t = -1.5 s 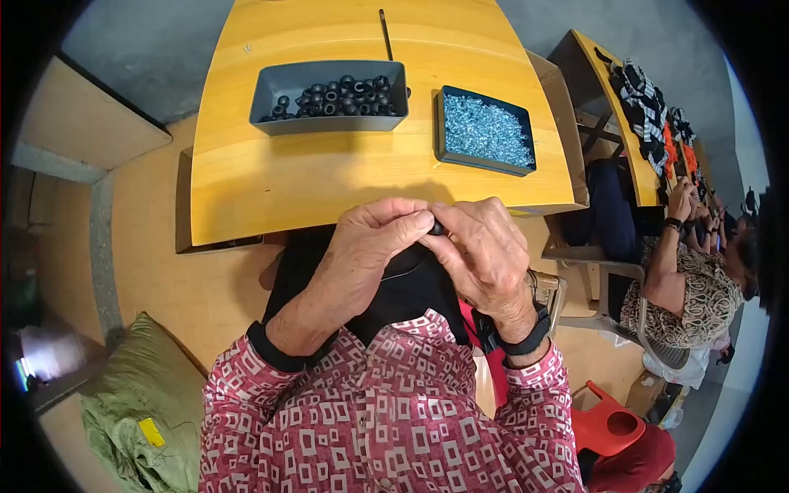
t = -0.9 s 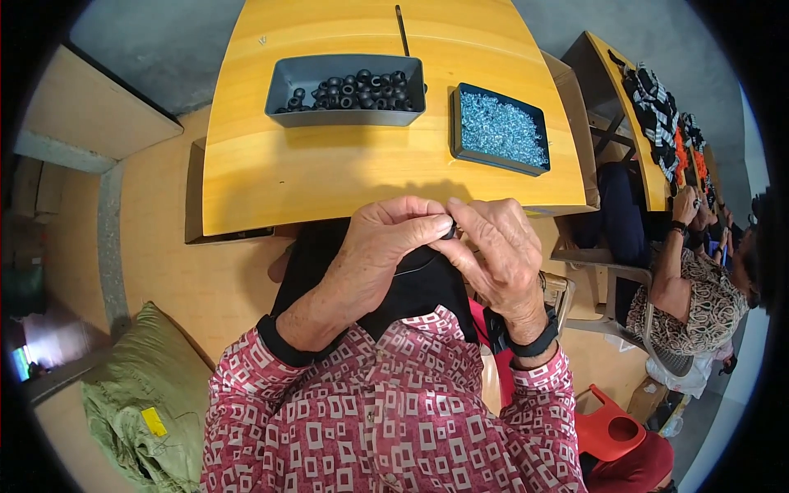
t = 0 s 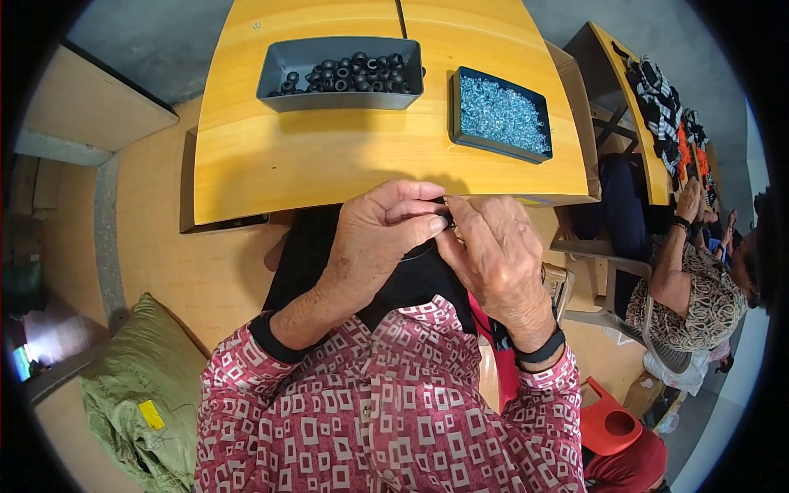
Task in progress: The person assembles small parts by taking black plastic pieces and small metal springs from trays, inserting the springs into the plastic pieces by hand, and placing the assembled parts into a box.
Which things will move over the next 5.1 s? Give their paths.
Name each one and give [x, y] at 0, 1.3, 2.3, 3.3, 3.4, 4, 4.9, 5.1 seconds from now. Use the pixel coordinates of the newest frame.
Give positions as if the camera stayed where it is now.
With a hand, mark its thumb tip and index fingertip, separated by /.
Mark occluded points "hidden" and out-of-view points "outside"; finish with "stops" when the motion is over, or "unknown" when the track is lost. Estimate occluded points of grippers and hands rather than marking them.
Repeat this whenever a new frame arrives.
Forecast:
round black plastic shell: [444, 218] [453, 221] [460, 222] [467, 238] [466, 238] [463, 226] [472, 244] [473, 246]
small black plastic plunger: hidden hidden hidden hidden hidden [467, 214] [481, 235] [481, 243]
left hand: [440, 221]/[440, 196] [445, 227]/[454, 194] [451, 227]/[456, 213] [458, 234]/[463, 210] [458, 235]/[462, 209] [454, 222]/[467, 215] [463, 242]/[471, 234] [466, 246]/[474, 236]
right hand: [454, 230]/[457, 198] [453, 229]/[467, 204] [466, 237]/[482, 205] [465, 243]/[478, 225] [466, 244]/[479, 227] [463, 238]/[477, 203] [488, 251]/[491, 228] [487, 256]/[489, 236]

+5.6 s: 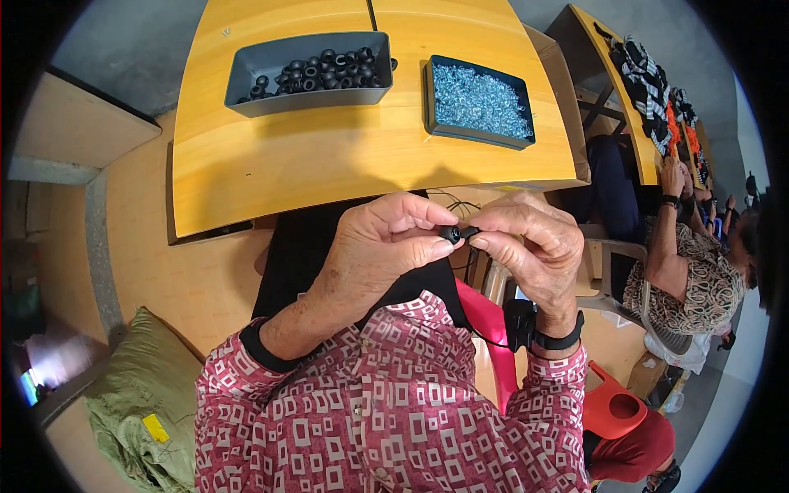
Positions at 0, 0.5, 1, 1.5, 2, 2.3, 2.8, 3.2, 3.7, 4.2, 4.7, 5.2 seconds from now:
round black plastic shell: [450, 234] [447, 232] [445, 229] [450, 227] [450, 232] [446, 227] [453, 231] [454, 243] [449, 248] [452, 251] [449, 249] [446, 248]
small black plastic plunger: [470, 232] [467, 229] [458, 226] hidden hidden hidden hidden hidden [456, 242] [461, 248] [459, 246] hidden
right hand: [476, 243]/[477, 224] [470, 241]/[472, 222] [460, 242]/[466, 224] [449, 238]/[460, 209] [450, 239]/[460, 216] [444, 241]/[456, 210] [445, 240]/[462, 210] [447, 253]/[467, 231] [460, 259]/[461, 230] [466, 263]/[466, 240] [468, 258]/[466, 238] [463, 261]/[458, 239]

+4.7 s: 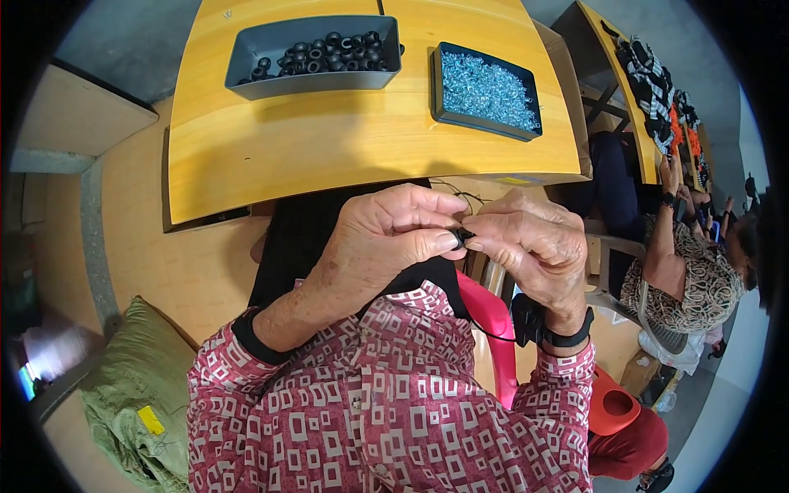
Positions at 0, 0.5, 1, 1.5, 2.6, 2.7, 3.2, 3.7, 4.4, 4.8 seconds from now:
round black plastic shell: [456, 238] [453, 237] [456, 222] [456, 219] [453, 213] [453, 211] [454, 209] [451, 213] [448, 211] [451, 219]
left hand: [446, 240]/[459, 208] [444, 248]/[456, 207] [446, 228]/[445, 181] [445, 231]/[448, 186] [443, 227]/[450, 199] [443, 226]/[450, 198] [445, 223]/[449, 199] [444, 225]/[448, 200] [438, 218]/[441, 199] [439, 218]/[444, 197]
right hand: [476, 248]/[475, 227] [470, 251]/[466, 228] [454, 241]/[464, 203] [469, 231]/[468, 210] [475, 212]/[475, 206] [477, 208]/[474, 206] [476, 201]/[471, 204] [469, 205]/[471, 203] [455, 236]/[464, 198] [459, 234]/[469, 210]

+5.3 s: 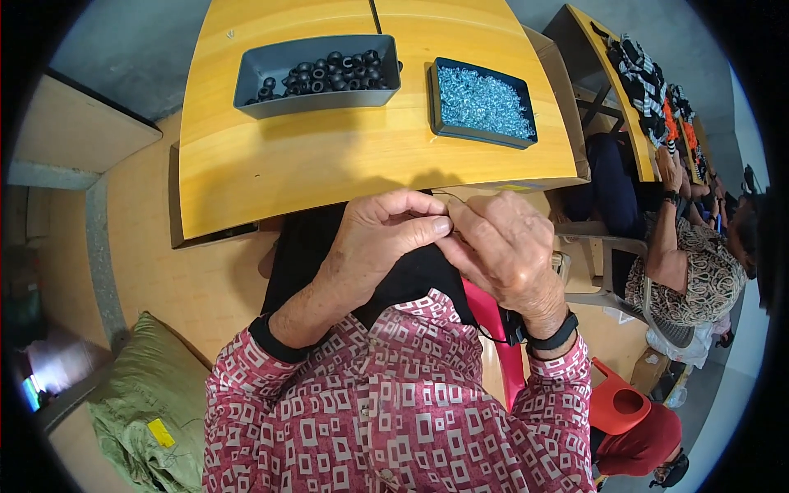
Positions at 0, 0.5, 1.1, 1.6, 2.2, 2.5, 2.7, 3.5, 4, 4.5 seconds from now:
round black plastic shell: [450, 227] [451, 229] [451, 235] [458, 228] [457, 240] [451, 234] [445, 231] [454, 235] [455, 258] [454, 252]
small black plastic plunger: hidden hidden hidden hidden hidden hidden hidden [464, 233] [464, 258] [463, 254]
left hand: [441, 225]/[446, 214] [436, 221]/[450, 215] [442, 228]/[453, 220] [447, 234]/[449, 217] [445, 231]/[453, 208] [443, 228]/[447, 204] [438, 224]/[441, 202] [448, 244]/[449, 198] [446, 262]/[459, 217] [445, 259]/[457, 214]
right hand: [451, 236]/[461, 215] [442, 245]/[455, 203] [462, 244]/[460, 210] [468, 244]/[470, 217] [456, 243]/[467, 220] [449, 242]/[465, 220] [449, 238]/[461, 217] [468, 249]/[473, 236] [471, 274]/[469, 249] [466, 270]/[469, 245]

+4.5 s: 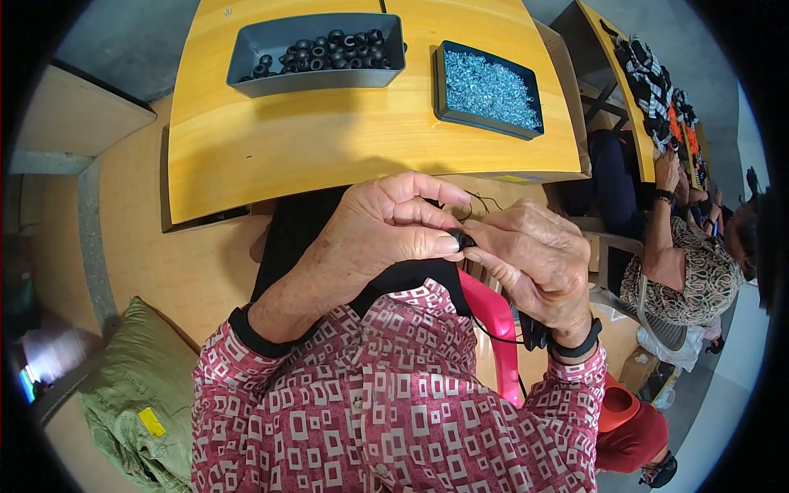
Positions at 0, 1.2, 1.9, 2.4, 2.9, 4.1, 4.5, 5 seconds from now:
round black plastic shell: [459, 239] [450, 220] [449, 227] [457, 233] [460, 232] [440, 207] [441, 203] [440, 200]
small black plastic plunger: [469, 242] hidden hidden hidden hidden [454, 212] [471, 201] [459, 202]
left hand: [448, 246]/[462, 200] [439, 216]/[437, 178] [437, 222]/[440, 179] [440, 222]/[445, 183] [441, 212]/[452, 194] [433, 217]/[440, 195] [429, 204]/[440, 187] [424, 198]/[439, 185]
right hand: [471, 259]/[475, 233] [450, 226]/[461, 194] [444, 229]/[455, 203] [439, 235]/[462, 210] [441, 234]/[465, 214] [461, 226]/[466, 206] [469, 216]/[476, 193] [462, 211]/[464, 189]

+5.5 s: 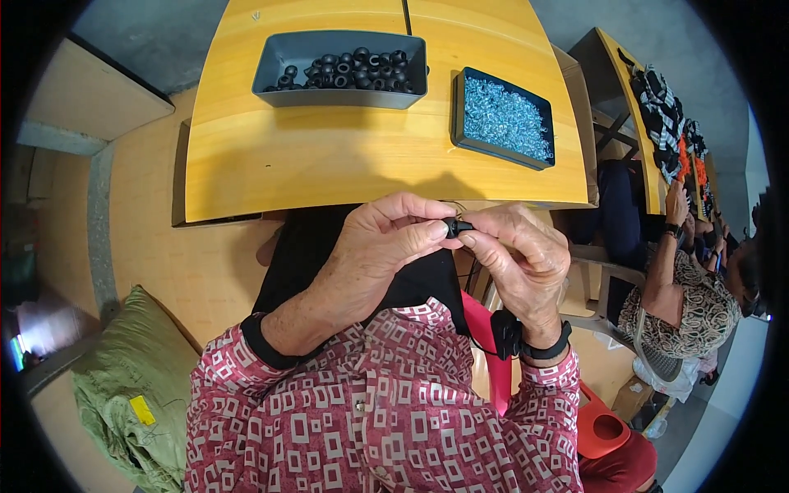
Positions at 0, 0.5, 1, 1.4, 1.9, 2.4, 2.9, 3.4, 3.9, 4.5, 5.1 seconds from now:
round black plastic shell: [450, 227] [444, 227] [439, 225] [453, 233] [451, 239] [456, 252] [458, 255] stops
small black plastic plunger: [465, 227] [455, 225] hidden hidden hidden hidden hidden hidden hidden [462, 252] hidden
left hand: [438, 228]/[450, 213] [434, 231]/[438, 211] [426, 225]/[431, 199] [441, 224]/[450, 222] [439, 224]/[452, 226] [456, 261]/[462, 250] [449, 253]/[460, 246] [450, 245]/[462, 248] [454, 261]/[456, 250] [450, 265]/[452, 250] [448, 254]/[457, 248]
right hand: [468, 240]/[471, 221] [452, 244]/[464, 219] [450, 236]/[465, 206] [454, 244]/[469, 212] [447, 251]/[461, 211] [454, 260]/[468, 230] [456, 258]/[469, 237] [446, 270]/[462, 234] [457, 266]/[471, 236] [473, 268]/[471, 245] [457, 265]/[468, 243]

